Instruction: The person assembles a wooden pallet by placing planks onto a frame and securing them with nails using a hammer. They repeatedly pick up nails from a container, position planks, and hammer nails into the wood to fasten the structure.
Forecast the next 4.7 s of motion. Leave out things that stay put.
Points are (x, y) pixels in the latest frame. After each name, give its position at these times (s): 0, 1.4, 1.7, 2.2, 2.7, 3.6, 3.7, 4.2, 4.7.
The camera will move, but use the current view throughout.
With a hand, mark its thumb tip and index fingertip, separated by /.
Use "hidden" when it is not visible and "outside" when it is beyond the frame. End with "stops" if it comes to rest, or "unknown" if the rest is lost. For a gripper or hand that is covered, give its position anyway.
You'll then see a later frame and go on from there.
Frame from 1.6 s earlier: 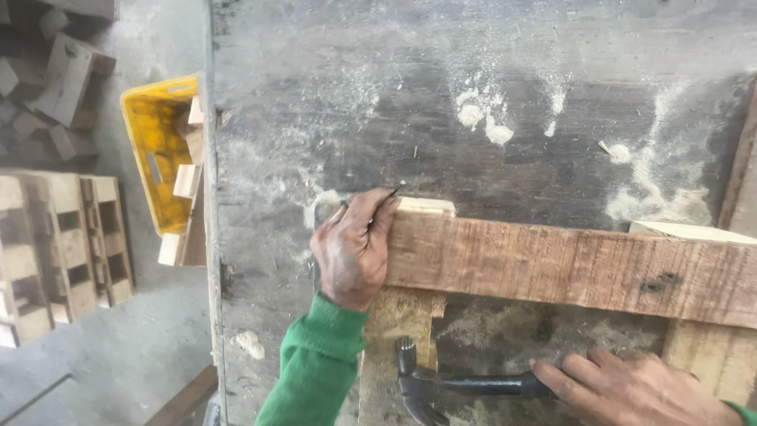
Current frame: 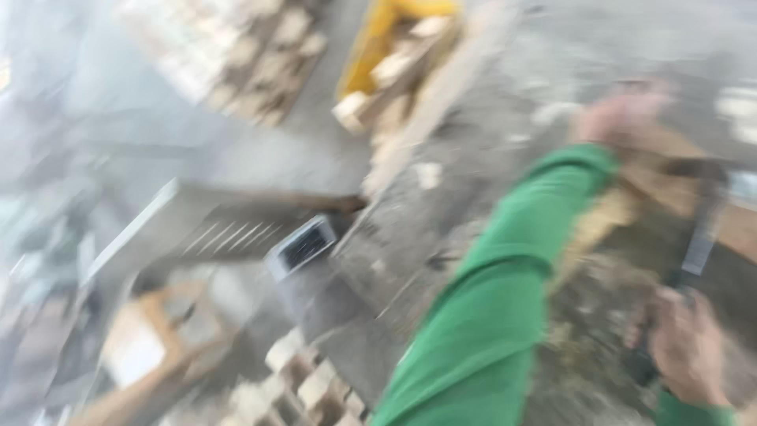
claw hammer with black handle: (695, 248) (654, 243) (704, 206) (672, 203) (672, 238) (699, 243) (693, 230) (692, 242) (631, 282)
handful of dark nails: hidden (605, 123) (616, 121) (610, 125) hidden hidden hidden hidden (589, 111)
left hand: (631, 96)/(649, 77) (630, 115)/(626, 117) (634, 119)/(630, 118) (629, 119)/(628, 120) (613, 90)/(608, 87) (599, 96)/(594, 107) (595, 94)/(594, 109) (625, 110)/(614, 114) (620, 96)/(586, 122)
right hand: (643, 293)/(635, 291) (641, 280)/(631, 288) (668, 259)/(657, 263) (665, 248)/(653, 261) (655, 281)/(638, 284) (674, 271)/(667, 274) (674, 275)/(664, 278) (642, 293)/(633, 304) (608, 284)/(605, 296)

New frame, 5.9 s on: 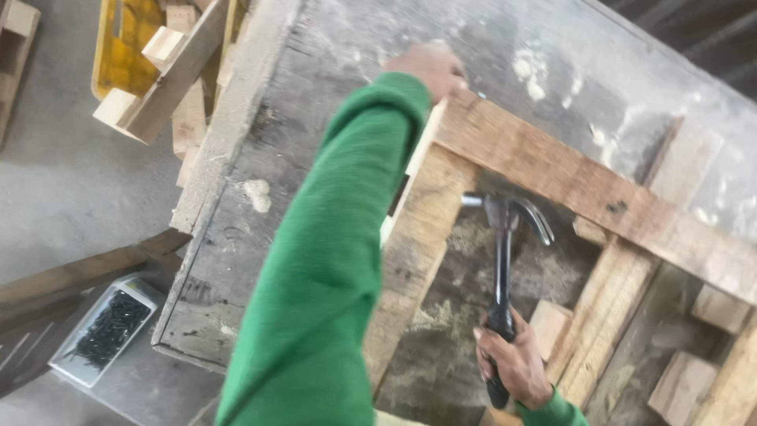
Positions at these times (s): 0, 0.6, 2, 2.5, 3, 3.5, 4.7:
claw hammer with black handle: (502, 284) (498, 287) (676, 260) (563, 184) (519, 179) (539, 280) outside
handful of dark nails: hidden hidden hidden hidden (417, 97) (404, 152) outside
left hand: (466, 82)/(457, 72) (470, 84)/(452, 97) (422, 90)/(421, 108) (421, 99)/(418, 112) (419, 91)/(426, 113) (377, 128)/(403, 141) (528, 420)/(538, 393)
right hand: (479, 333)/(485, 327) (471, 329)/(477, 325) (625, 249)/(592, 244) (568, 215)/(549, 223) (534, 221)/(524, 224) (532, 317)/(520, 326) outside

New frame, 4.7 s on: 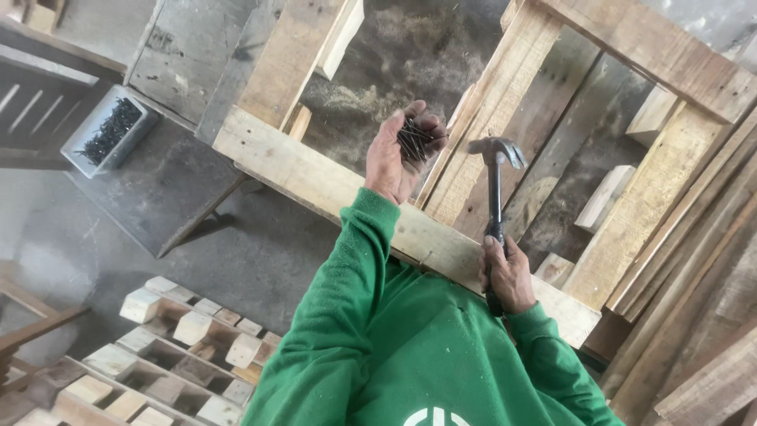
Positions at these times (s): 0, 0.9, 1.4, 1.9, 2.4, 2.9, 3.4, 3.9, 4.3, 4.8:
claw hammer with black handle: (494, 211) (533, 140) (523, 137) (524, 142) (521, 95) (537, 39) (494, 133) (507, 139) (518, 143) (530, 147)
handful of dark nails: (415, 138) (493, 66) (493, 76) (517, 13) outside outside outside outside outside hidden
left hand: (396, 112)/(415, 105) (487, 38)/(485, 46) (488, 48)/(500, 53) (529, 4)/(534, 6) outside outside outside outside outside outside
right hand: (487, 234)/(483, 246) (520, 175)/(518, 181) (516, 170)/(512, 175) (517, 171)/(512, 177) (542, 136)/(546, 129) (562, 65)/(582, 76) (510, 169)/(512, 160) unknown

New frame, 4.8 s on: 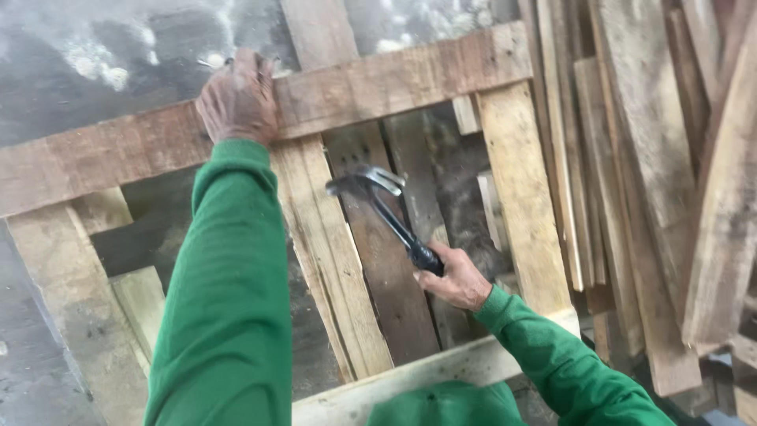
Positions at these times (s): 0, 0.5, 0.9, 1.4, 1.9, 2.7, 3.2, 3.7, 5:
claw hammer with black handle: (396, 227) (437, 213) (472, 183) (389, 193) (371, 169) (377, 160) (394, 130) (569, 176) (364, 162)
handful of dark nails: hidden hidden hidden hidden (215, 79) (273, 104) (215, 81) (197, 80) (192, 75)
left hand: (274, 65)/(258, 74) (273, 65)/(268, 73) (283, 75)/(274, 80) (270, 70)/(264, 79) (230, 65)/(236, 64) (292, 95)/(290, 85) (219, 64)/(220, 54) (197, 65)/(195, 67) (185, 64)/(192, 59)
right hand: (419, 275)/(424, 264) (424, 258)/(431, 247) (458, 230)/(477, 212) (391, 248)/(399, 225) (378, 216)/(380, 209) (380, 218)/(385, 218) (382, 218)/(377, 214) (404, 194)/(398, 199) (377, 208)/(379, 215)

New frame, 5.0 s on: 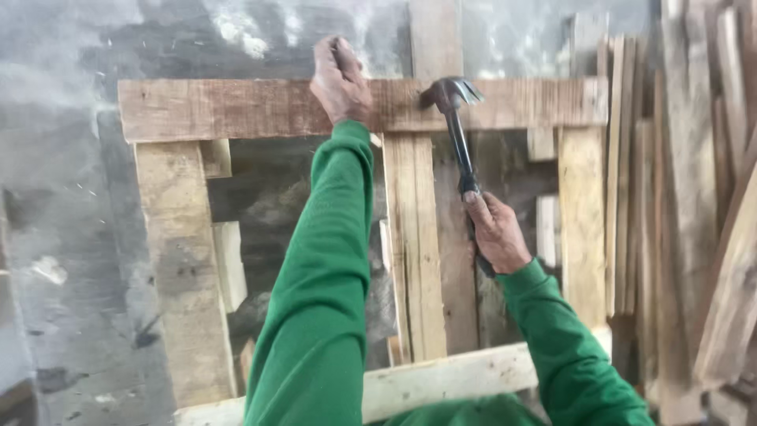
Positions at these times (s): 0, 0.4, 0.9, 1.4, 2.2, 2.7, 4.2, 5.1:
claw hammer with black handle: (462, 160) (502, 326) (553, 400) outside outside outside hidden hidden
handful of dark nails: (338, 52) (319, 182) (471, 396) outside outside hidden hidden hidden
smooth reddish plank: (733, 284) (733, 284) (733, 284) hidden hidden hidden outside (743, 250)
left hand: (338, 41)/(342, 39) (301, 162)/(318, 175) (460, 365)/(470, 383) (416, 415)/(424, 424) outside outside (455, 348)/(439, 320) (603, 308)/(568, 265)
right hand: (468, 201)/(462, 210) (500, 360)/(494, 351) (562, 411)/(556, 382) outside/(511, 400) outside outside (676, 302)/(731, 298) (716, 327)/(656, 295)

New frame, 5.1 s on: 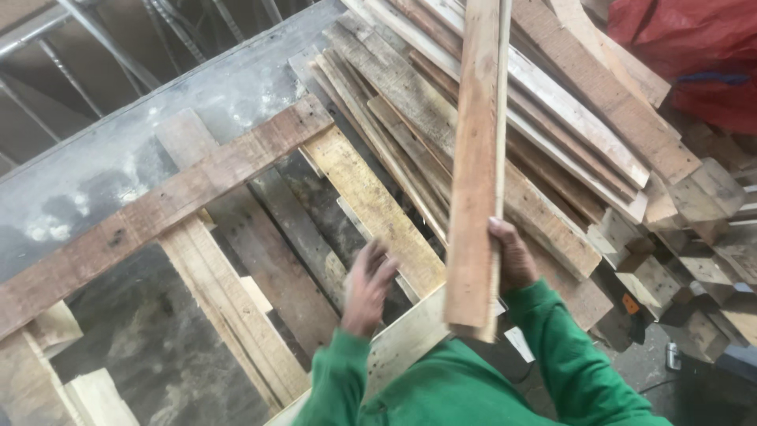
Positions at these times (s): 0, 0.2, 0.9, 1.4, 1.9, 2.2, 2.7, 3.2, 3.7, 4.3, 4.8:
smooth reddish plank: (477, 148) (452, 161) (262, 301) (209, 307) (128, 302) (176, 291) stops
pale plank with dark brown streak: (502, 154) (478, 155) (400, 258) (379, 261) (334, 268) (329, 284) (283, 311) (280, 309) (291, 312) (258, 324) (274, 311)
left hand: (392, 263)/(374, 240) (441, 256)/(403, 216) (174, 408)/(124, 355) (259, 318)/(216, 269) (232, 318)/(200, 276) (342, 323)/(318, 271) (295, 339)/(268, 287) (286, 350)/(213, 313) (290, 366)/(217, 329) (274, 362)/(227, 332) (272, 344)/(228, 323)
right hand: (494, 221)/(470, 219) (452, 241)/(435, 228) (362, 351)/(353, 354) (354, 353)/(345, 353) (268, 393)/(275, 398) (315, 372)/(301, 352) (447, 199)/(457, 180) (417, 220)/(430, 191) (410, 222)/(421, 193) (420, 209)/(423, 200) (425, 225)/(416, 197)

